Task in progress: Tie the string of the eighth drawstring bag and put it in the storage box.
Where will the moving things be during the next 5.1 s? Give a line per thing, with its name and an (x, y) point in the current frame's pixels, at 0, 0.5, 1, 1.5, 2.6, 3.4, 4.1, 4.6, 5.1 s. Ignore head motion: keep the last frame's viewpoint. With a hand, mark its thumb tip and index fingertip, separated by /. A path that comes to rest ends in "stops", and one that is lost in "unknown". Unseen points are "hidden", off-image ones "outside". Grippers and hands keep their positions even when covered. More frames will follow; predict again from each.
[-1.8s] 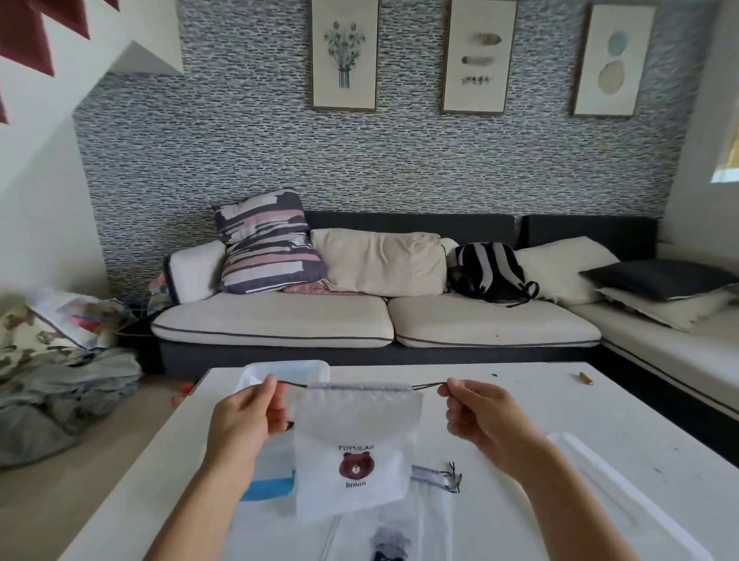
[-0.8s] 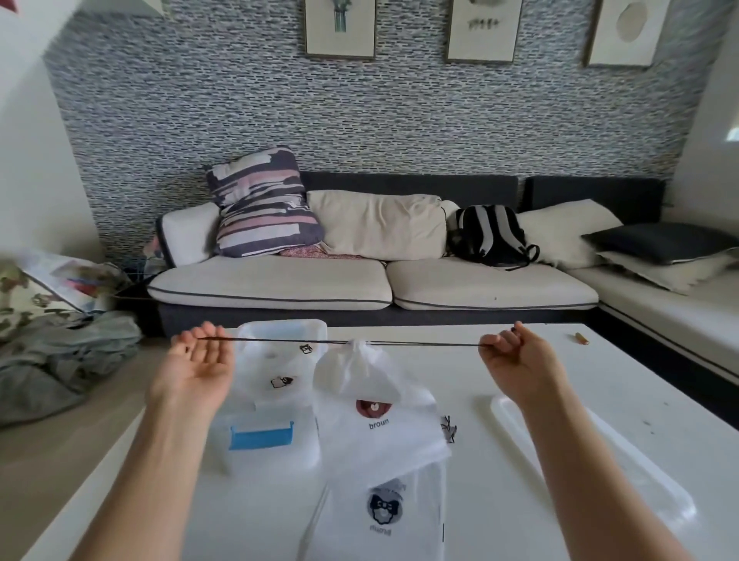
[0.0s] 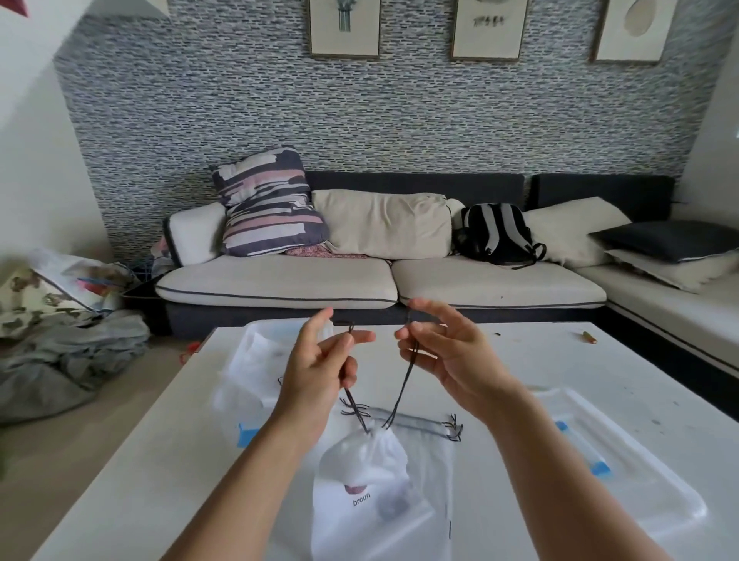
white drawstring bag with brown bear print: (365, 495) (369, 498) (376, 503) (371, 497) (392, 478) (365, 478) (377, 494) (375, 471) (352, 464)
left hand: (347, 337)/(345, 312) (370, 369)/(390, 364) (388, 364)/(406, 367) (376, 362)/(385, 354) (361, 365)/(361, 348) (303, 335)/(333, 343) (313, 336)/(325, 383) (366, 433)/(349, 395) (367, 362)/(368, 406)
right hand: (411, 327)/(404, 311) (361, 353)/(358, 358) (374, 343)/(377, 370) (381, 361)/(378, 360) (388, 352)/(376, 364) (408, 339)/(398, 322) (376, 446)/(382, 432) (386, 393)/(400, 421) (389, 386)/(388, 398)

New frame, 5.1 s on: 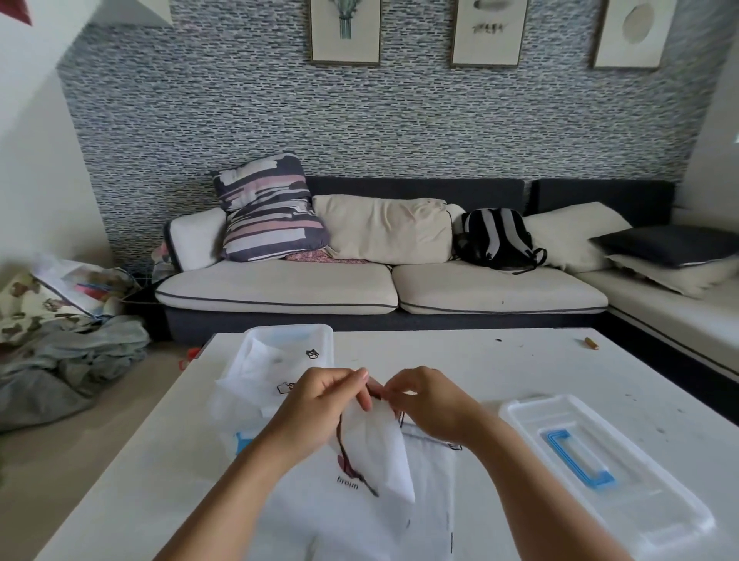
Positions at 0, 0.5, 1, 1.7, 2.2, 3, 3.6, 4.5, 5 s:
white drawstring bag with brown bear print: (352, 474) (369, 495) (373, 500) (383, 499) (385, 500) (368, 501) (376, 487) (384, 491) (406, 467)
left hand: (367, 370)/(369, 415) (363, 372)/(381, 391) (360, 376)/(379, 401) (371, 375)/(388, 396) (363, 379)/(383, 389) (365, 390)/(366, 419) (356, 385)/(378, 377) (377, 386)/(382, 406) (335, 357)/(366, 372)
right hand: (390, 394)/(389, 406) (386, 392)/(379, 404) (370, 384)/(367, 366) (376, 373)/(378, 377) (373, 366)/(372, 377) (367, 392)/(358, 371) (386, 368)/(384, 377) (368, 373)/(361, 368) (379, 372)/(379, 379)

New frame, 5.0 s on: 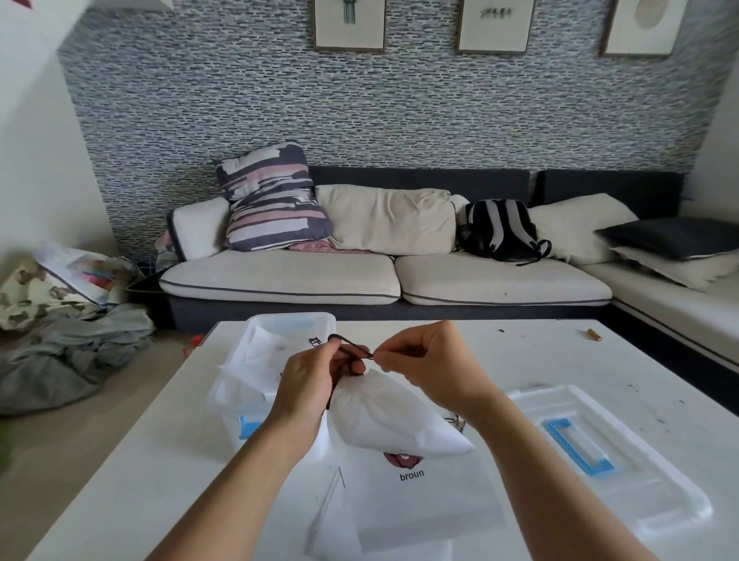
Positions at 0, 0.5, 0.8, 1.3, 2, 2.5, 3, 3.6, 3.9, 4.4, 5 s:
white drawstring bag with brown bear print: (406, 451) (407, 455) (405, 456) (400, 451) (407, 458) (409, 468) (415, 474) (387, 480) (386, 478) (380, 455) (389, 462)
left hand: (337, 343)/(368, 358) (341, 342)/(376, 354) (374, 350)/(379, 358) (354, 350)/(365, 357) (365, 352)/(372, 355) (367, 359)/(376, 354) (374, 364)/(381, 360) (371, 367)/(385, 362) (374, 359)/(380, 353) (358, 354)/(365, 356) (362, 358)/(371, 360)
right hand: (381, 358)/(381, 365) (376, 362)/(378, 374) (370, 362)/(371, 376) (382, 368)/(367, 360) (381, 371)/(375, 371) (377, 375)/(383, 379) (372, 379)/(384, 380) (377, 391)/(368, 389) (379, 370)/(361, 376) (378, 378)/(372, 349) (385, 371)/(374, 360)

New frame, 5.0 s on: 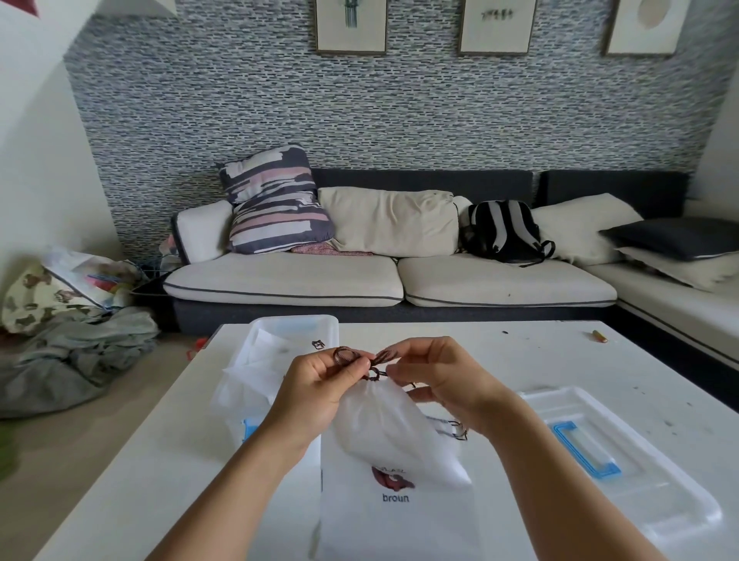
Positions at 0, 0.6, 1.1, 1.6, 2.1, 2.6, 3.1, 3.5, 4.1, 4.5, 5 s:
white drawstring bag with brown bear print: (393, 466) (389, 456) (389, 464) (397, 459) (411, 469) (385, 485) (412, 465) (390, 460) (410, 454) (421, 454) (404, 450)
left hand: (365, 361)/(373, 363) (369, 360)/(378, 377) (364, 360)/(374, 357) (369, 355)/(376, 353) (369, 355)/(378, 356) (376, 359)/(385, 361) (367, 353)/(378, 346) (365, 355)/(371, 349) (365, 356)/(371, 347) (367, 358)/(377, 353) (370, 365)/(383, 363)
right hand: (388, 374)/(377, 363) (381, 367)/(383, 365) (372, 373)/(380, 362) (372, 374)/(374, 372) (374, 368)/(378, 366) (373, 384)/(376, 384) (382, 370)/(364, 354) (381, 368)/(374, 350) (391, 348)/(376, 324) (394, 345)/(386, 307) (385, 361)/(364, 344)

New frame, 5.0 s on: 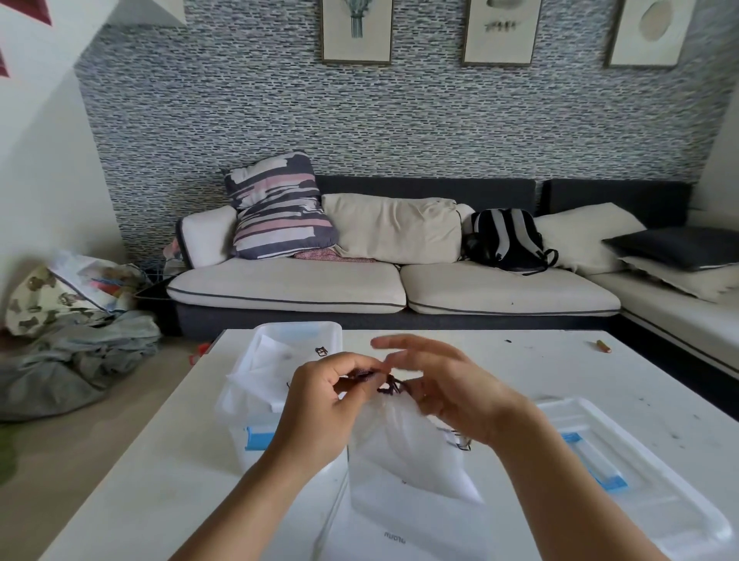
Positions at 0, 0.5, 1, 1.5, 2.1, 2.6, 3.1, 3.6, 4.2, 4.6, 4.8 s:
white drawstring bag with brown bear print: (410, 460) (391, 451) (398, 461) (386, 472) (376, 463) (375, 472) (384, 471) (388, 465) (387, 458) (390, 449) (390, 476)
left hand: (376, 374)/(389, 371) (375, 374)/(386, 370) (370, 372)/(376, 369) (357, 379)/(366, 359) (353, 377)/(356, 362) (351, 375)/(365, 375) (366, 382)/(368, 372) (361, 381)/(362, 374) (367, 374)/(352, 361) (335, 379)/(347, 371) (338, 385)/(352, 381)
right hand: (391, 370)/(370, 352) (382, 383)/(379, 371) (383, 381)/(371, 382) (376, 371)/(370, 387) (370, 352)/(366, 373) (368, 365)/(357, 385) (370, 373)/(366, 393) (379, 370)/(373, 385) (377, 372)/(372, 388) (382, 368)/(371, 385) (379, 373)/(369, 392)

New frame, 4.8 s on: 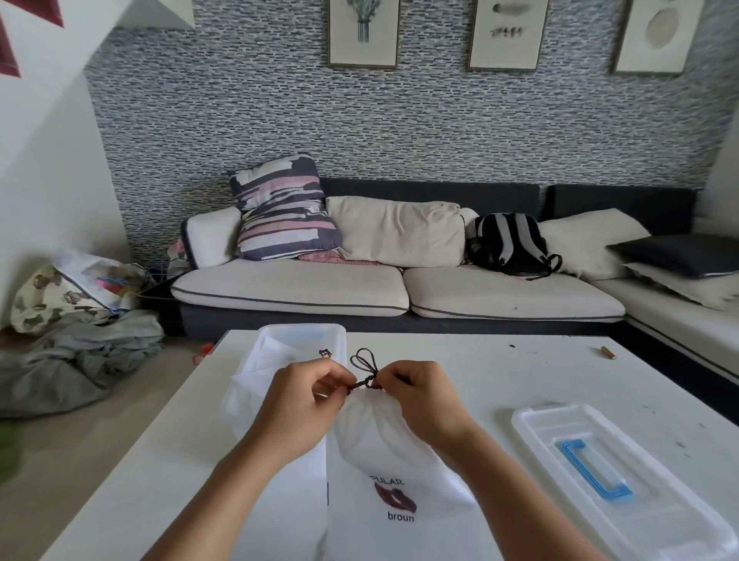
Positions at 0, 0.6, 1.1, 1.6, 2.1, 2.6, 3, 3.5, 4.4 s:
white drawstring bag with brown bear print: (395, 480) (387, 476) (400, 471) (401, 482) (402, 482) (403, 470) (398, 452) (411, 464) (401, 481)
left hand: (343, 388)/(357, 385) (387, 372)/(372, 369) (344, 359)/(351, 369) (352, 371)/(351, 362) (375, 373)/(377, 372) (377, 374)/(376, 355) (370, 382)/(373, 367) (364, 379)/(372, 392) (369, 386)/(374, 382)
right hand: (385, 376)/(375, 396) (384, 381)/(367, 391) (383, 368)/(373, 387) (375, 372)/(360, 387) (381, 381)/(383, 402) (379, 372)/(363, 384) (377, 374)/(371, 393) (379, 373)/(373, 388) (381, 373)/(370, 382)

